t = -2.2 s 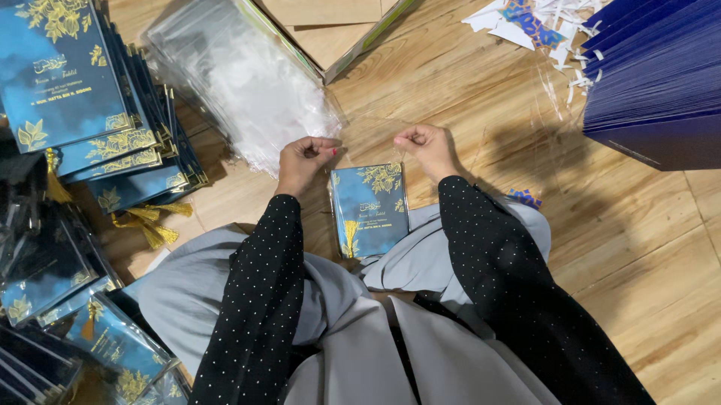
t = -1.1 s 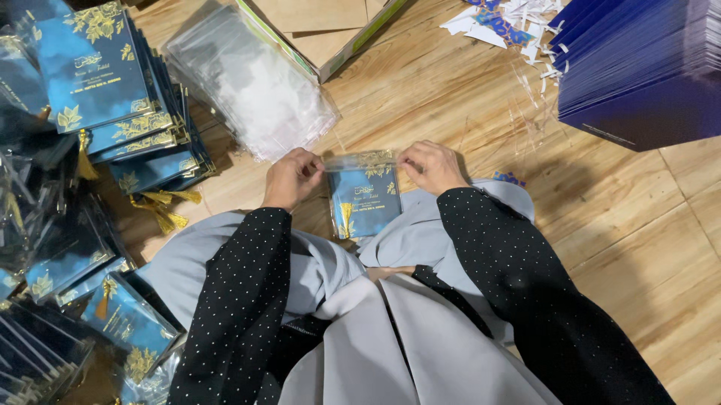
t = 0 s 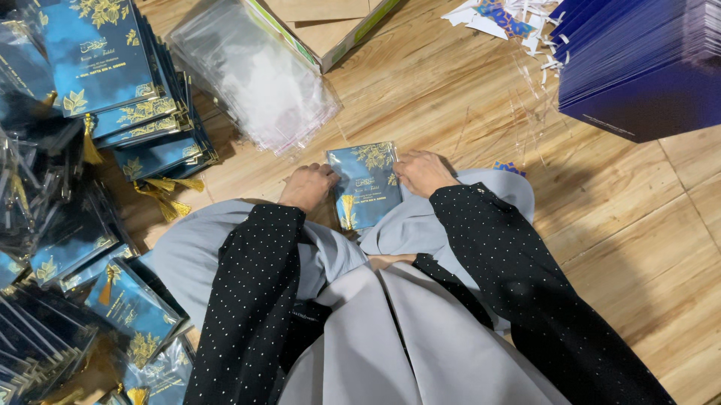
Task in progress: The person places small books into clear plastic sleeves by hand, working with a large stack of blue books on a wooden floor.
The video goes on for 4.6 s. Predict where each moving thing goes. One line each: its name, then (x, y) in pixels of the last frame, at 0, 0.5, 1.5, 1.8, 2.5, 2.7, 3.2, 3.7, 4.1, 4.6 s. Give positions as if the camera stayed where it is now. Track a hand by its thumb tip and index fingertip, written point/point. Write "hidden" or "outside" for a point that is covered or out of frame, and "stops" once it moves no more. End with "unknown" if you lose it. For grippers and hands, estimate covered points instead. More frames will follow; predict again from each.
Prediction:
blue book in clear plastic sleeve: (365, 186) (365, 185) (340, 158) (88, 279) (124, 345) stops
blue book with gold tassel: (97, 54) (97, 54) (97, 54) (97, 54) (97, 54) (97, 54) (97, 54) (97, 54) (73, 56) (361, 172)
clear plastic sleeve: hidden hidden hidden hidden hidden (262, 77) (352, 129) (383, 164) (380, 162) hidden
left hand: (329, 183)/(330, 182) (313, 190)/(314, 189) (303, 171)/(296, 164) (61, 294)/(49, 279) (296, 149)/(277, 122) (317, 144)/(308, 128) (349, 162)/(344, 161) (108, 72)/(47, 80) (62, 71)/(22, 75) (328, 146)/(325, 127)
right hand: (402, 178)/(403, 176) (412, 172)/(410, 174) (402, 158)/(398, 154) (409, 152)/(403, 150) (393, 172)/(393, 168) (390, 177)/(389, 171) (388, 142)/(370, 151) (376, 162)/(381, 163) (388, 158)/(391, 155) (389, 161)/(391, 143)

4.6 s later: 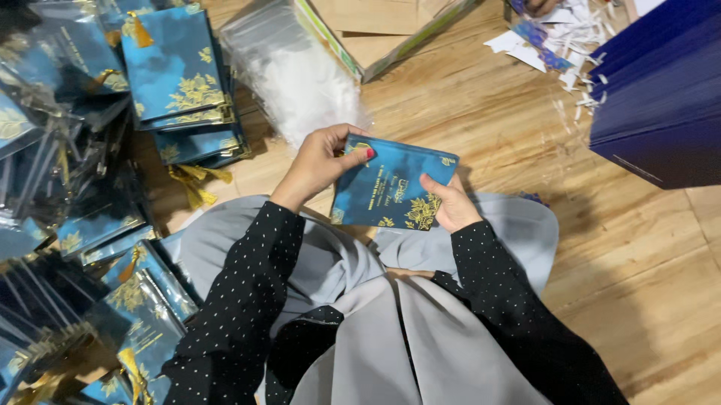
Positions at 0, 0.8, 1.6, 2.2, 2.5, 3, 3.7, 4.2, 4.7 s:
blue book with gold tassel: (394, 186) (406, 198) (400, 223) (465, 181) (457, 179) (445, 181) (430, 183) stops
clear plastic sleeve: hidden hidden hidden (341, 170) (329, 166) (328, 171) (338, 159) (334, 156) (331, 152)
left hand: (370, 157)/(369, 138) (381, 161)/(372, 164) (386, 182)/(382, 174) (396, 197)/(387, 168) (391, 204)/(376, 171) (366, 188)/(359, 181) (365, 178)/(358, 178) (374, 190)/(361, 174) (359, 185)/(355, 177)
right hand: (422, 178)/(425, 160) (433, 187)/(430, 180) (392, 187)/(405, 172) (476, 147)/(469, 161) (473, 145)/(471, 154) (455, 146)/(455, 158) (440, 154)/(451, 167) (443, 155)/(452, 168) (437, 155)/(449, 166)

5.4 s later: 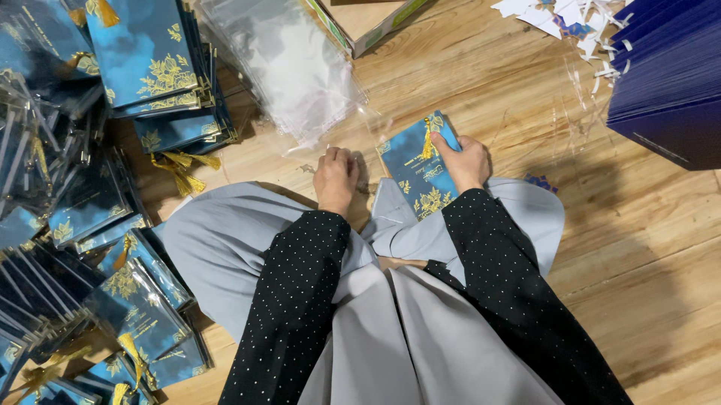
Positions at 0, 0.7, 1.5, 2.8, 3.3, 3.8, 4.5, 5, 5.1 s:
blue book with gold tassel: (424, 166) (416, 163) (403, 171) (393, 165) stops
clear plastic sleeve: (332, 133) (352, 134) (354, 135) (333, 145) (330, 143) (330, 143) (313, 135) stops
left hand: (355, 168)/(347, 164) (369, 160)/(363, 161) (376, 156)/(370, 162) (378, 115)/(382, 121) (381, 111)/(385, 114) (382, 111)/(383, 112) (386, 121)/(403, 105) (391, 119)/(407, 109) (386, 114)/(402, 104)
right hand: (432, 136)/(446, 150) (421, 132)/(439, 143) (404, 137)/(424, 144) (393, 140)/(410, 142) stops

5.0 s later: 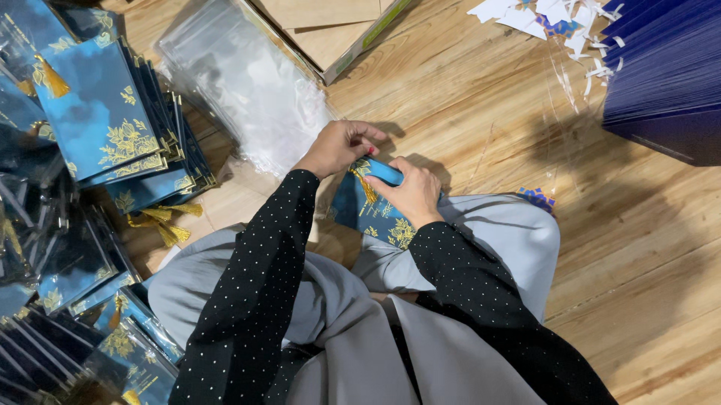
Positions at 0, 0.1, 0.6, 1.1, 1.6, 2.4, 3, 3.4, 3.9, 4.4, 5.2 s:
blue book with gold tassel: (376, 204) (377, 203) (377, 205) (377, 205) (378, 199) (379, 196) (380, 205) (385, 203) (393, 196) stops
clear plastic sleeve: (287, 178) (284, 177) (290, 178) (280, 183) (279, 183) (286, 173) (292, 172) (307, 164) (337, 155) (344, 148) (352, 143)
left hand: (369, 151)/(384, 139) (364, 147)/(379, 134) (370, 154)/(384, 147) (358, 160)/(362, 151) (344, 152)/(356, 126) (356, 140)/(371, 118) (358, 154)/(382, 134) (371, 150)/(393, 138) (380, 166)/(366, 143) (360, 178)/(355, 175) (376, 152)/(371, 152)
right hand: (370, 179)/(390, 174) (371, 178)/(391, 174) (368, 180)/(390, 175) (369, 181)/(390, 176) (371, 178)/(392, 172) (375, 174)/(397, 167) (372, 183)/(385, 170) (371, 183)/(385, 151) (380, 176)/(384, 159) (388, 175)/(397, 160) (389, 175)/(396, 162)

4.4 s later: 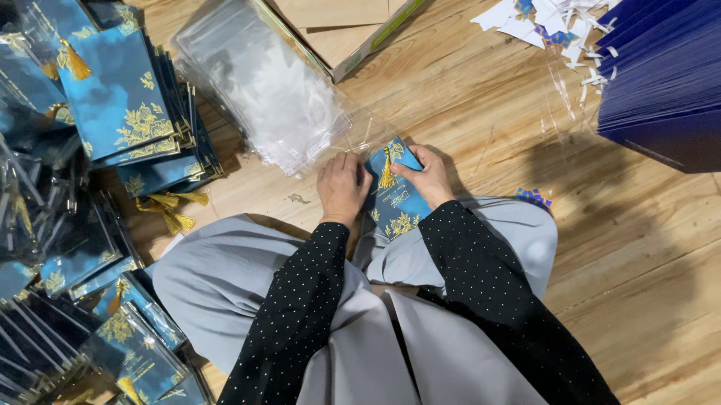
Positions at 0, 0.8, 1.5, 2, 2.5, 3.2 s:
blue book with gold tassel: (395, 189) (398, 190) (399, 196) (392, 186) (403, 198) (403, 208)
clear plastic sleeve: (349, 141) (357, 136) (361, 131) (364, 120) (381, 128) (382, 142)
left hand: (363, 170)/(358, 167) (379, 146)/(375, 146) (392, 152)/(383, 144) (350, 161)/(350, 169) (370, 175)/(367, 172) (386, 205)/(381, 200)
right hand: (390, 169)/(399, 156) (391, 170)/(398, 158) (391, 175)/(396, 147) (397, 164)/(408, 144) (432, 157)/(432, 155) (438, 167)/(434, 159)

